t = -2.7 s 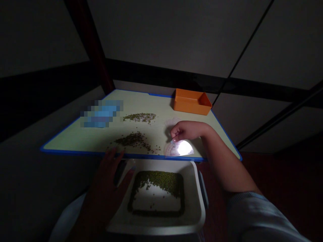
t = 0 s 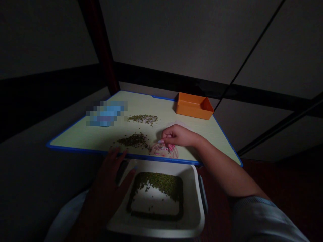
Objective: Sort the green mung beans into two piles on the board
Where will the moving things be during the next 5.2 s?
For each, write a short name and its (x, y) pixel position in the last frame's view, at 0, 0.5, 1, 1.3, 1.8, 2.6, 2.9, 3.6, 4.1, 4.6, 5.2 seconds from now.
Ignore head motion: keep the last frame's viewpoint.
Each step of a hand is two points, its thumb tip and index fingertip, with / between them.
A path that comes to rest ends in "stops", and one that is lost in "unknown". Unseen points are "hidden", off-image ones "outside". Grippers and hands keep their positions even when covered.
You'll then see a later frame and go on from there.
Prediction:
right hand: (161, 143)/(166, 146) (161, 142)/(167, 145) (160, 141)/(165, 144) (163, 141)/(168, 144) (164, 136)/(168, 140) (163, 144)/(169, 145) (163, 144)/(169, 145) (160, 142)/(165, 145) (159, 139)/(164, 143) stops

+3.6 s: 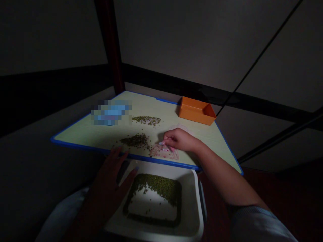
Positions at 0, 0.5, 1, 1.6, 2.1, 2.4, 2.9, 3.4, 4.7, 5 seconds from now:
clear pink plastic protractor: (165, 151) (164, 149) (166, 148) (165, 149) (162, 150) (165, 147) (178, 143) (177, 146) stops
right hand: (162, 144)/(167, 147) (161, 141)/(166, 145) (163, 140)/(169, 143) (163, 141)/(168, 145) (160, 143)/(165, 147) (163, 139)/(168, 143) (174, 135)/(179, 138) (175, 139)/(179, 142) (176, 142)/(180, 144) (175, 142)/(180, 144)

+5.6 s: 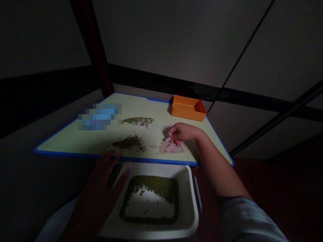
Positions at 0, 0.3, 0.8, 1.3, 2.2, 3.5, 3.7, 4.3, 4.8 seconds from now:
clear pink plastic protractor: (171, 147) (169, 147) (170, 150) (169, 148) (174, 138) (173, 145) (171, 143) (170, 146) (170, 146)
right hand: (168, 142)/(173, 143) (167, 141)/(172, 144) (164, 144)/(170, 146) (167, 143)/(171, 144) (172, 132)/(176, 134) (172, 139)/(174, 142) (174, 136)/(174, 140) (170, 140)/(172, 142) (171, 140)/(173, 143)

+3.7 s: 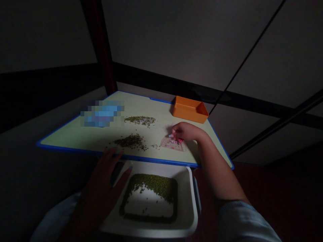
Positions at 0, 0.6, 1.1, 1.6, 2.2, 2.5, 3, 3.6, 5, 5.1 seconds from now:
clear pink plastic protractor: (173, 143) (172, 146) (172, 147) (171, 147) (169, 149) (168, 152) (170, 148) stops
right hand: (175, 136)/(175, 140) (172, 140)/(174, 143) (173, 140)/(174, 143) (169, 141)/(173, 143) (166, 143)/(171, 145) (165, 146)/(171, 148) (169, 141)/(173, 143) stops

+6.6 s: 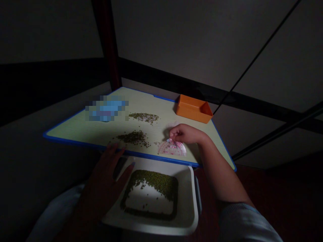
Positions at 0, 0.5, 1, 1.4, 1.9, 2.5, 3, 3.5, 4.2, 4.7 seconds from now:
clear pink plastic protractor: (173, 148) (171, 150) (171, 150) (169, 151) (172, 147) (175, 143) (172, 144) (171, 140) (174, 143) (176, 150)
right hand: (169, 142)/(174, 144) (168, 143)/(172, 146) (168, 143)/(173, 146) (168, 144)/(173, 146) (174, 139)/(177, 142) (176, 136)/(178, 139) (175, 136)/(176, 140) (173, 132)/(176, 136) (174, 137)/(176, 140) (176, 144)/(178, 146)

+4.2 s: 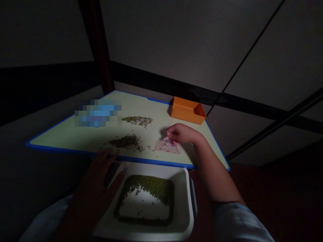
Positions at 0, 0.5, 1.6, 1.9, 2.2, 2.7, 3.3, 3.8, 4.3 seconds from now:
clear pink plastic protractor: (168, 146) (170, 153) (169, 151) (167, 154) (165, 152) (168, 146) (166, 145) (163, 150) (167, 146)
right hand: (168, 140)/(170, 143) (170, 147)/(172, 148) (168, 145)/(170, 147) (165, 147)/(169, 149) (165, 146)/(168, 149) (169, 138)/(170, 142) (167, 139)/(168, 142) (163, 144)/(167, 146) (169, 138)/(171, 142)

